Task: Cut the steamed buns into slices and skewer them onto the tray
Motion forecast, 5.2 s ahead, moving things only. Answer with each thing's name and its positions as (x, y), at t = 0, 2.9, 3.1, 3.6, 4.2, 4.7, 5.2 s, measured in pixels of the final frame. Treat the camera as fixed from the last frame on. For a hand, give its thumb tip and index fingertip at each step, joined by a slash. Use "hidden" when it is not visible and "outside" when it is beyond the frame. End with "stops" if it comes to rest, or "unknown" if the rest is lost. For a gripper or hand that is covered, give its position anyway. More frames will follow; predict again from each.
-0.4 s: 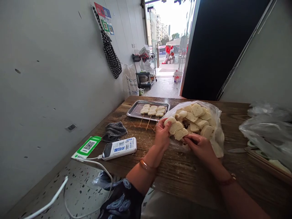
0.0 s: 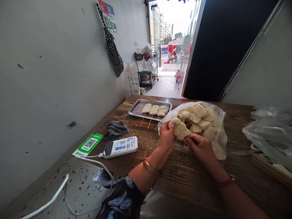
bamboo skewer with bun slices: (182, 132) (162, 110) stops
steamed bun slice: (174, 123) (163, 106) stops
bundle of bamboo skewers: (272, 168) (272, 168) (272, 168) (272, 168) outside outside (250, 194)
right hand: (186, 138)/(184, 142) (177, 128)/(178, 126) (213, 149)/(210, 145) (277, 185)/(266, 179) (266, 164)/(265, 159) (252, 172)/(251, 169) (208, 162)/(208, 161)

